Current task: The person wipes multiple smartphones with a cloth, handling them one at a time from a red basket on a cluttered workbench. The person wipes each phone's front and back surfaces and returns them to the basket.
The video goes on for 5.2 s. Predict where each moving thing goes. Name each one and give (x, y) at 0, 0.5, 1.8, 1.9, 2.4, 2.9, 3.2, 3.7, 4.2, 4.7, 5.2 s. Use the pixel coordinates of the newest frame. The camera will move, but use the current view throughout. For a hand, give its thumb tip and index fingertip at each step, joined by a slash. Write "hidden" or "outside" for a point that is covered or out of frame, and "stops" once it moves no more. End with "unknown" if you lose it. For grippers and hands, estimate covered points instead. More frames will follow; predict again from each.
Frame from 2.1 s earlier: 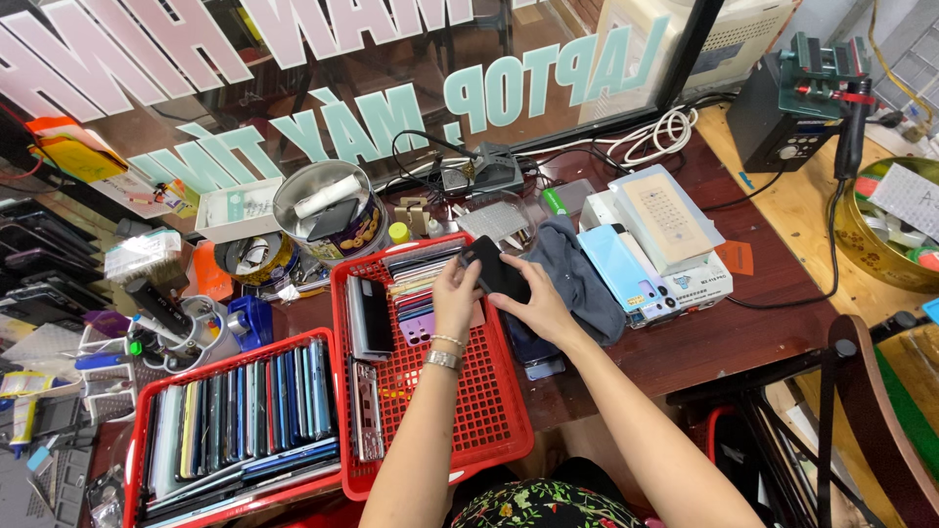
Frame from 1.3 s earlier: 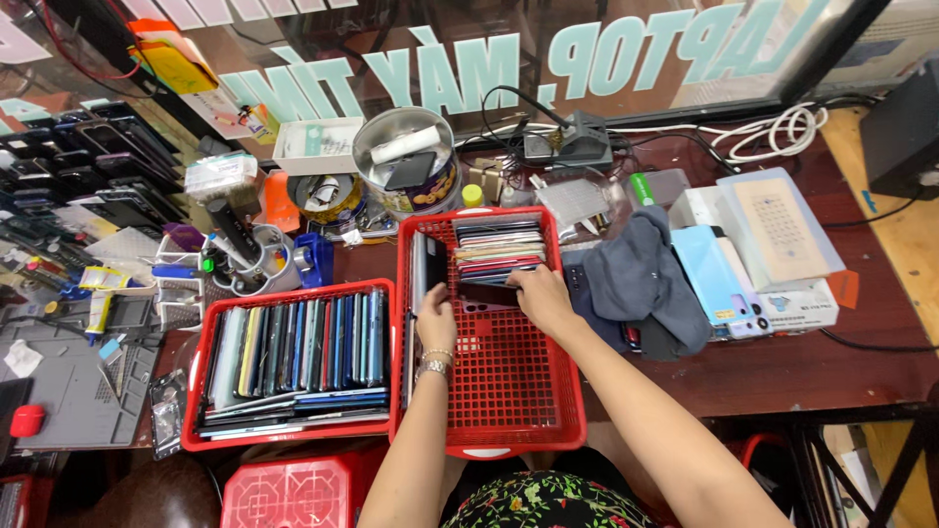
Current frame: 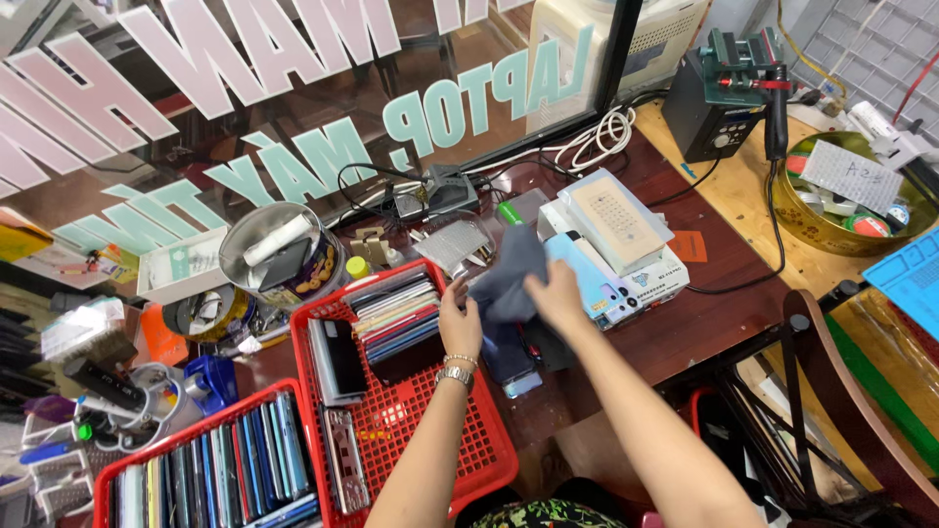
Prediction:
gray cloth: (514, 274) (619, 253) (512, 263) (473, 299) (520, 304) (534, 305) (534, 305) (534, 305) (534, 305) (534, 305) (524, 303)
white phone back cover: hidden (548, 308) (467, 313) (438, 289) (447, 318) (427, 339) (405, 370) (405, 363) (413, 354) stops
light blue iridescent phone back cover: (582, 274) (582, 274) (582, 274) (582, 274) (582, 274) (582, 274) (582, 274) (582, 274) (563, 260) (573, 260) (481, 259)
left hand: (469, 297)/(461, 277) (558, 311)/(521, 297) (449, 317)/(452, 286) (446, 308)/(447, 279) (444, 325)/(435, 295) (421, 347)/(416, 334) (381, 385)/(380, 381) (381, 379)/(360, 362) (505, 283)/(507, 279) (559, 273)/(545, 266) (495, 279)/(494, 264)
right hand: (527, 277)/(540, 265) (644, 249)/(639, 236) (513, 275)/(522, 248) (479, 325)/(487, 288) (506, 324)/(511, 287) (438, 320)/(434, 310) (438, 351)/(433, 346) (436, 344)/(431, 333) (560, 275)/(574, 246) (578, 295)/(602, 249) (536, 279)/(539, 252)

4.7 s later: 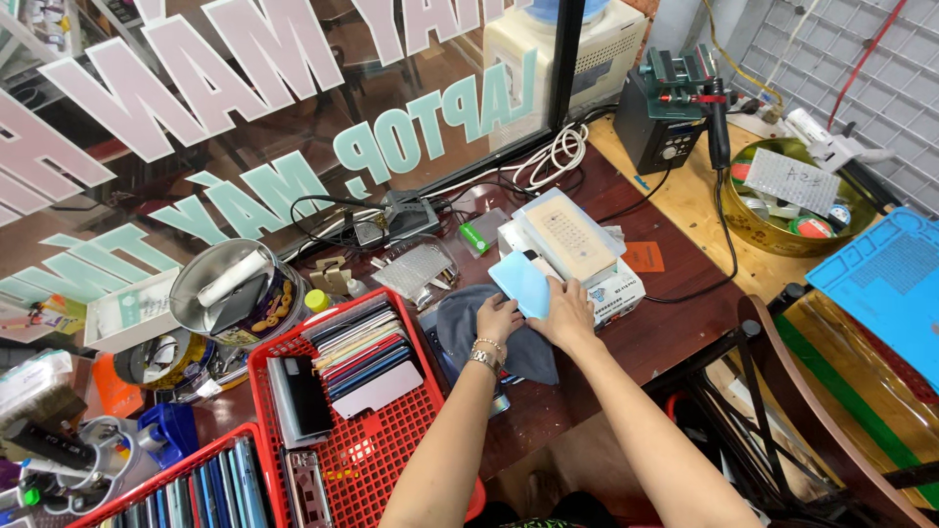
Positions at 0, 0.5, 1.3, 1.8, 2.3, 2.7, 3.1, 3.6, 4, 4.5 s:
light blue iridescent phone back cover: (525, 287) (433, 296) (445, 326) (429, 320) (375, 386) (355, 408) (358, 415) (366, 406) stops
pearly white-pink phone back cover: (553, 309) (553, 309) (553, 309) (553, 309) (553, 309) (553, 309) (553, 309) (553, 309) (547, 294) (535, 281)
left hand: (515, 301)/(502, 294) (445, 318)/(444, 301) (440, 365)/(446, 327) (421, 370)/(424, 326) (356, 413)/(368, 397) (336, 435)/(330, 430) (334, 431)/(315, 422) (427, 324)/(423, 315) (534, 314)/(540, 304) (516, 300)/(508, 248)
right hand: (531, 324)/(551, 276) (487, 313)/(487, 286) (451, 295)/(445, 270) (461, 306)/(463, 274) (401, 352)/(383, 346) (394, 392)/(384, 389) (388, 384)/(382, 380) (476, 292)/(480, 285) (553, 323)/(582, 299) (546, 286)/(545, 274)

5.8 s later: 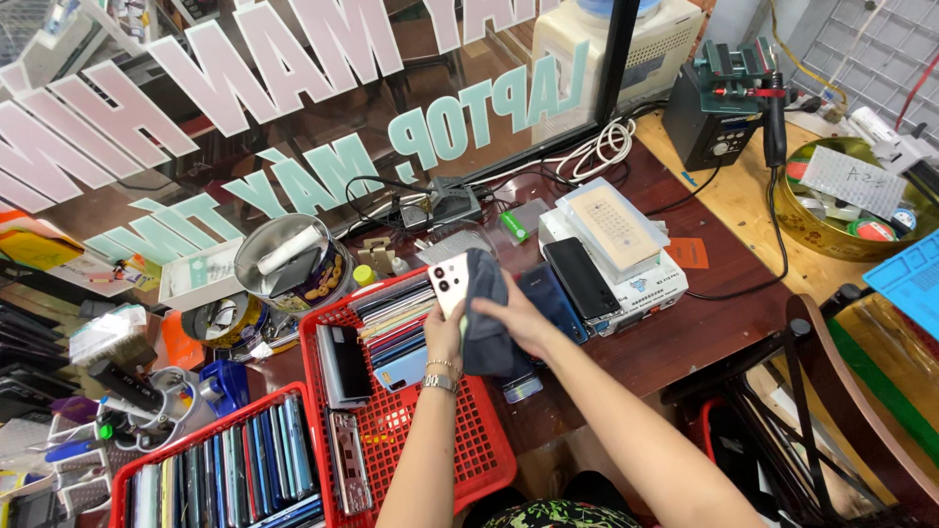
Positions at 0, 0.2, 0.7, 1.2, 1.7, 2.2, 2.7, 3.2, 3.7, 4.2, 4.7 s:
gray cloth: (487, 315) (486, 322) (506, 326) (506, 315) stops
pearly white-pink phone back cover: (453, 289) (429, 304) (409, 333) (406, 374) (420, 365) stops
dark gray phone back housing: (581, 277) (581, 277) (581, 277) (581, 277) (581, 277) (570, 270) (558, 261) (530, 290) (489, 267) (461, 273) (438, 278)
left hand: (465, 300)/(461, 291) (427, 303)/(420, 297) (405, 336)/(398, 327) (381, 386)/(372, 374) (384, 363)/(347, 356) (543, 293)/(539, 276) (552, 280)/(548, 273) (510, 300)/(521, 294) (442, 293)/(452, 279) (429, 282)/(436, 273) (408, 288)/(409, 266)
right hand: (482, 300)/(494, 268) (477, 318)/(481, 277) (457, 318)/(457, 296) (437, 356)/(431, 355) (433, 328)/(431, 312) (566, 303)/(599, 274) (557, 301)/(596, 263) (550, 256)/(543, 254) (529, 262)/(529, 260) (512, 283)/(510, 279) (512, 333)/(499, 301)

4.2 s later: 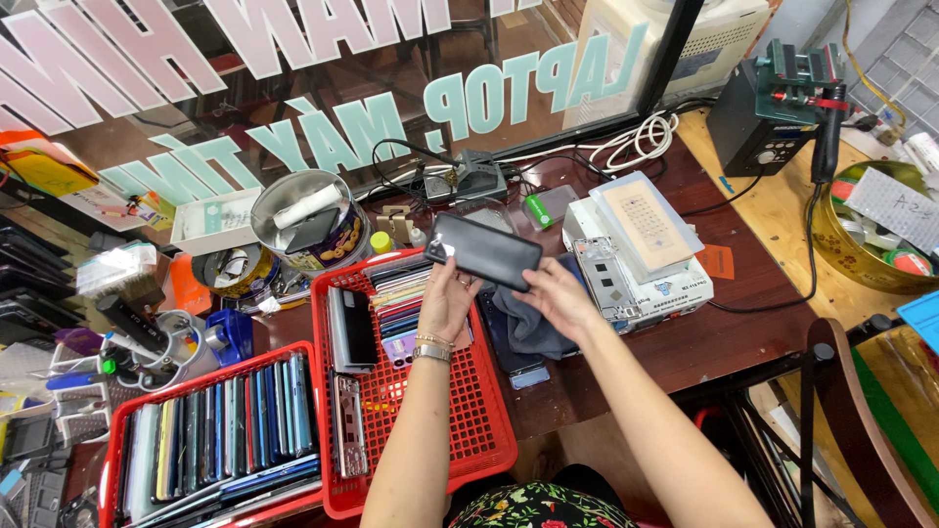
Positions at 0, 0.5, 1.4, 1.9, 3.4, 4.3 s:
gray cloth: (528, 320) (520, 298) (514, 253) (521, 292) (515, 298) (515, 298)
dark gray phone back housing: (484, 251) (463, 253) (487, 275) (459, 269) (382, 316) (417, 342)
left hand: (449, 256)/(458, 248) (427, 259)/(431, 237) (464, 264)/(470, 253) (440, 254)/(442, 243) (326, 312)/(344, 294) (396, 336)/(381, 338)
right hand: (534, 267)/(532, 262) (526, 318)/(517, 284) (518, 254)/(510, 227) (531, 292)/(532, 261) (419, 336)/(409, 324) (440, 325)/(431, 313)

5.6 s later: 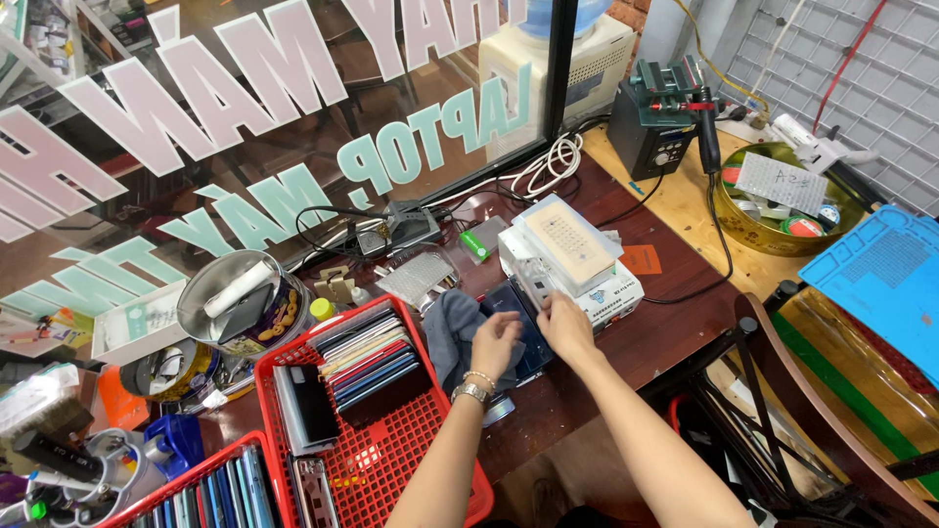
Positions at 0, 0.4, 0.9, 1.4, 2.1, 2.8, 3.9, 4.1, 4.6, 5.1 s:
gray cloth: (455, 330) (455, 330) (457, 351) (422, 325) (488, 327) (464, 319) (474, 338) (489, 330) (481, 353) (481, 353)
silver phone frame: (534, 283) (471, 301) (398, 354) (447, 372) (461, 355) (423, 287) (432, 320) (411, 337) (390, 370) (336, 434)
left hand: (514, 323)/(518, 317) (448, 304)/(463, 297) (381, 354)/(381, 343) (432, 338)/(443, 329) (463, 341)/(479, 337) (426, 297)/(429, 304) (419, 315)/(429, 313) (395, 341)/(401, 331) (384, 383)/(377, 378) (307, 442)/(314, 451)
right hand: (541, 312)/(547, 305) (498, 312)/(489, 313) (474, 344)/(466, 332) (410, 347)/(405, 325) (471, 281)/(470, 286) (453, 297)/(458, 280) (449, 294)/(448, 284) (452, 356)/(447, 325) (402, 385)/(396, 372) (320, 489)/(329, 466)

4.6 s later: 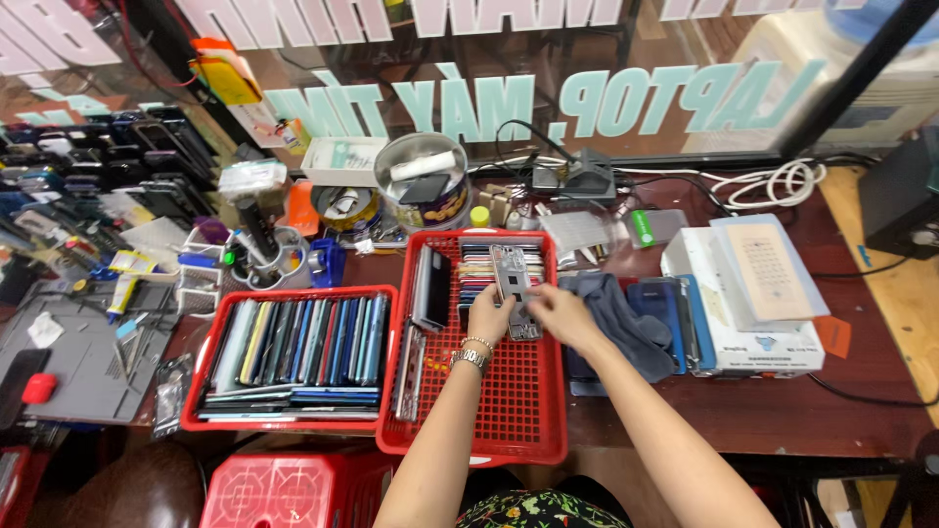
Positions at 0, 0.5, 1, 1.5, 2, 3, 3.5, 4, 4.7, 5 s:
gray cloth: (616, 323) (616, 323) (616, 323) (616, 323) (688, 292) (731, 302) (715, 304) (706, 296) (645, 280) (616, 281)
silver phone frame: (515, 292) (447, 318) (424, 364) (408, 362) stops
dark blue phone back cover: (654, 318) (654, 318) (654, 318) (654, 318) (655, 316) (655, 312) (629, 294) (613, 274) (604, 257) (599, 249)
left hand: (512, 299)/(507, 291) (431, 309)/(432, 319) (419, 348)/(406, 348) (487, 297)/(479, 307) (600, 297)/(594, 294) (654, 304)/(639, 298) (647, 322)/(604, 271) (633, 277)/(603, 271) (624, 288)/(636, 281) (598, 260)/(614, 255)
right hand: (532, 308)/(530, 294) (427, 350)/(440, 338) (408, 388)/(422, 372) (539, 310)/(556, 261) (683, 290)/(730, 255) (742, 289)/(757, 275) (733, 290)/(738, 280) (715, 288)/(735, 272) (647, 281)/(675, 244) (618, 295)/(646, 258)

